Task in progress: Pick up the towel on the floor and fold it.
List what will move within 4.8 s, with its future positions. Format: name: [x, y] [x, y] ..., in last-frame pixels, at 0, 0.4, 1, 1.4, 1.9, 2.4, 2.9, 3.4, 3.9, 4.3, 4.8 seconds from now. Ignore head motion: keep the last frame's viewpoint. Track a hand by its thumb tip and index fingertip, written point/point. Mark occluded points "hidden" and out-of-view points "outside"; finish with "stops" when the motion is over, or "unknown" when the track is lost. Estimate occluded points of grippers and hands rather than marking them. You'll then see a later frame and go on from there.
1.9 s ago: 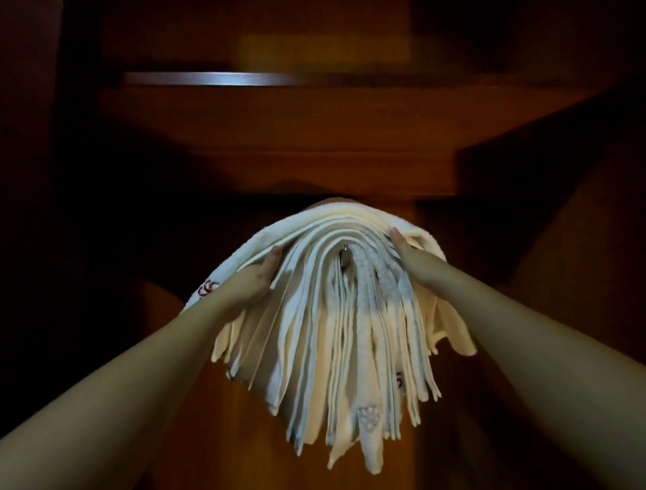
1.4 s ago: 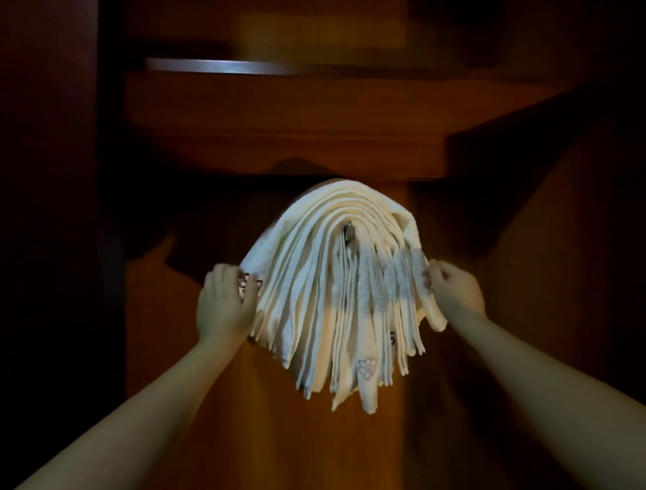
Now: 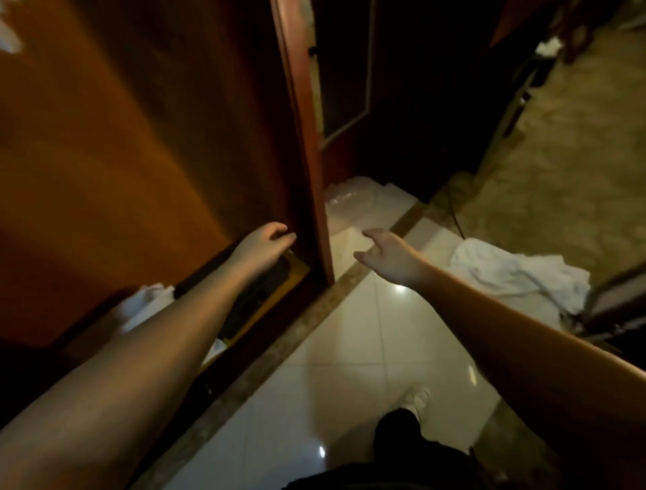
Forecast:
white towel with red flower logo: [510, 273] [510, 273] [510, 273] [510, 273] [510, 273] [504, 271] [515, 233] [523, 179] [499, 124] [456, 144] [339, 221]
left hand: [293, 231]/[286, 223] [405, 228]/[394, 226] [470, 236]/[462, 237] [464, 235]/[458, 238] [454, 264]/[446, 263] [461, 262]/[461, 263] [492, 216]/[494, 217] [531, 144]/[535, 147] [514, 101]/[501, 105] [439, 118]/[408, 121] [261, 214]/[233, 214]
right hand: [354, 253]/[365, 233] [450, 256]/[454, 249] [511, 269]/[518, 272] [496, 260]/[499, 265] [463, 273]/[467, 272] [460, 266]/[461, 261] [493, 218]/[497, 219] [557, 119]/[561, 127] [574, 41]/[568, 42] [541, 25]/[531, 45] [398, 63]/[390, 74]

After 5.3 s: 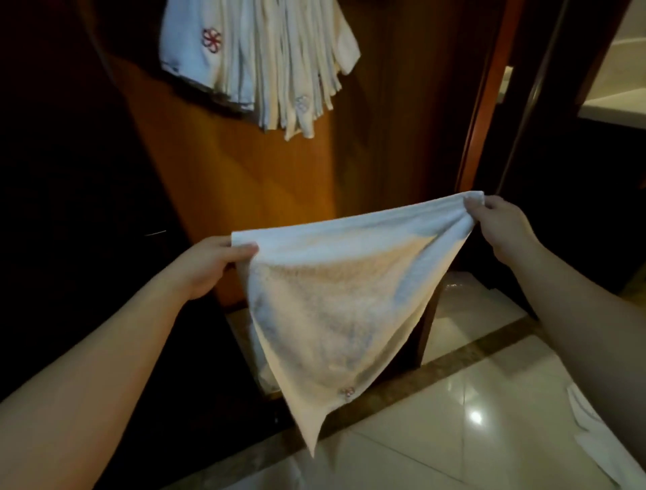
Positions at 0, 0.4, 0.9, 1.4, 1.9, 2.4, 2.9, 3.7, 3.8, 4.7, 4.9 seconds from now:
white towel with red flower logo: [338, 298] [296, 336] [271, 427] [271, 437] [334, 397] [372, 402] [355, 373] [314, 386] [309, 391] [313, 392] [317, 406]
left hand: [259, 250]/[263, 250] [192, 262]/[209, 271] [238, 314]/[262, 314] [241, 315]/[294, 294] [296, 304]/[285, 264] [295, 304]/[279, 304] [281, 295]/[276, 271] [241, 243]/[251, 237] [233, 247]/[244, 240] [257, 289]/[274, 296] [275, 323]/[291, 336]
right hand: [466, 192]/[463, 195] [408, 222]/[398, 226] [296, 308]/[280, 319] [276, 330]/[266, 309] [335, 274]/[323, 266] [420, 260]/[407, 264] [416, 251]/[403, 245] [395, 242]/[378, 242] [395, 241]/[374, 245] [347, 272]/[336, 286] [341, 317]/[331, 327]

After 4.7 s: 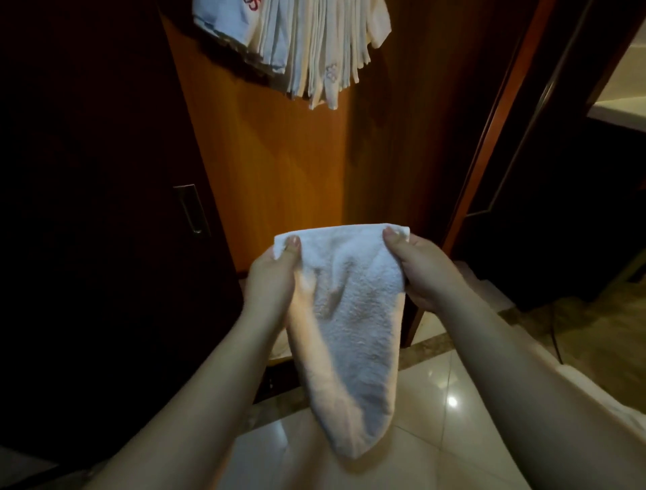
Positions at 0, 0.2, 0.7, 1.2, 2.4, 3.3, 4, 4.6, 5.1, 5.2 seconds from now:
white towel with red flower logo: [345, 328] [346, 343] [340, 321] [340, 312] [333, 274] [344, 242] [344, 246] [367, 222] [364, 220] [360, 221]
left hand: [297, 234]/[312, 243] [311, 268]/[325, 280] [334, 271]/[352, 270] [308, 255]/[352, 248] [335, 157]/[336, 156] [323, 91]/[325, 90] [345, 74]/[344, 83] [364, 30]/[362, 42] [372, 18]/[370, 29] [371, 18]/[366, 28]
right hand: [382, 225]/[367, 240] [371, 267]/[360, 277] [346, 280]/[338, 270] [348, 263]/[340, 242] [382, 215]/[345, 245] [374, 216]/[362, 225] [365, 246]/[344, 269] [382, 228]/[361, 219] [364, 261]/[351, 244] [355, 273]/[346, 259]

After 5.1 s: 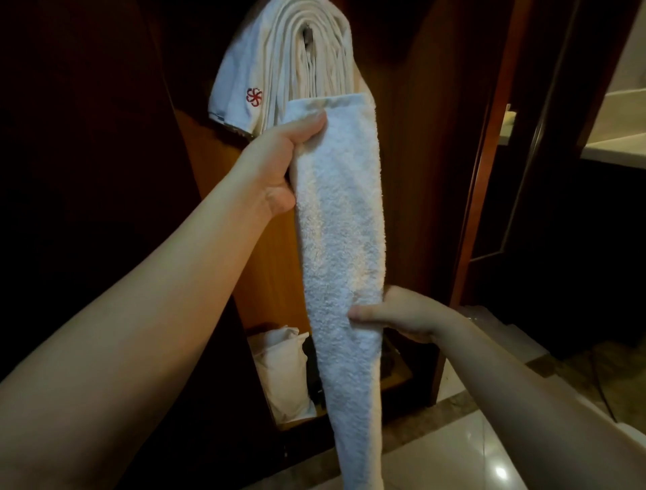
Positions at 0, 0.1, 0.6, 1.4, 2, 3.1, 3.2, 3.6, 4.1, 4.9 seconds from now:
white towel with red flower logo: [343, 283] [341, 283] [332, 307] [367, 247] [380, 211] [391, 215] [396, 209] [385, 217] [383, 229] [393, 243]
left hand: [330, 126]/[333, 130] [331, 125]/[331, 129] [317, 145]/[301, 153] [341, 248]/[339, 248] [310, 267]/[315, 262] [264, 265]/[270, 262] [261, 280]/[263, 271] [225, 262]/[223, 252] [215, 276]/[221, 260] [233, 304]/[227, 305]
right hand: [345, 322]/[340, 303] [340, 333]/[336, 317] [340, 336]/[326, 337] [373, 221]/[351, 243] [382, 170]/[385, 195] [428, 182]/[424, 199] [436, 174]/[436, 191] [440, 180]/[436, 198] [447, 196]/[442, 210] [479, 225]/[449, 223]

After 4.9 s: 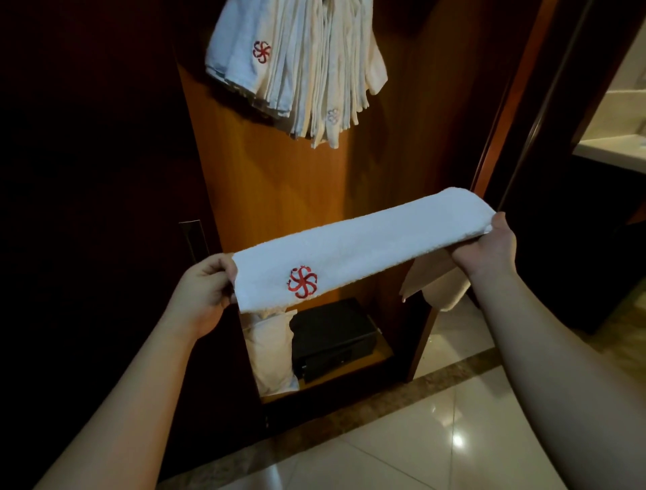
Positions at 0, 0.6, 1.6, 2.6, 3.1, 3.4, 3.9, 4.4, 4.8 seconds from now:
white towel with red flower logo: [414, 224] [404, 195] [365, 64] outside outside outside outside outside outside
left hand: [239, 278]/[237, 279] [299, 327]/[308, 309] [319, 196]/[366, 205] outside unknown
right hand: [498, 212]/[466, 207] [470, 176]/[449, 175] [405, 27]/[362, 71] outside/[398, 2] outside outside outside [366, 59]/[371, 54] [365, 81]/[366, 77]

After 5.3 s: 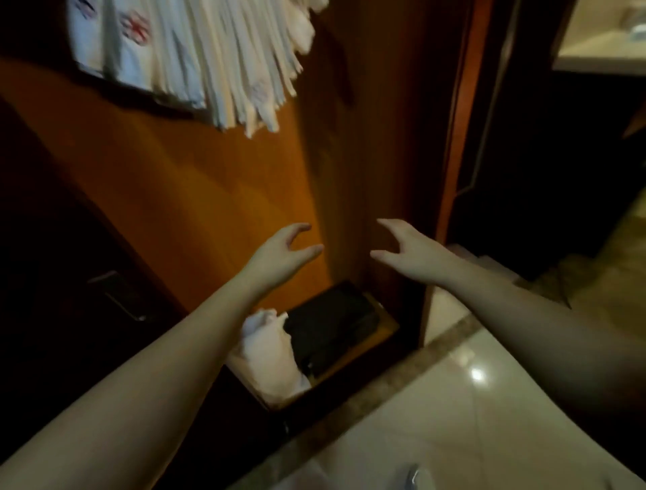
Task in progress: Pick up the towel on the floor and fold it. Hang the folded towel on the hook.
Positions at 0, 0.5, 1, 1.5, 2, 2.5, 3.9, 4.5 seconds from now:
white towel: hidden outside outside outside outside [644, 405] outside [599, 215]
left hand: [322, 241]/[308, 217] [470, 313]/[460, 291] [594, 318]/[579, 306] [632, 316]/[623, 313] [607, 372]/[594, 371] [606, 397]/[601, 397] outside [571, 85]/[557, 100]
right hand: [368, 250]/[377, 214] [511, 350]/[516, 323] [645, 371]/outside outside [642, 403]/outside outside outside outside

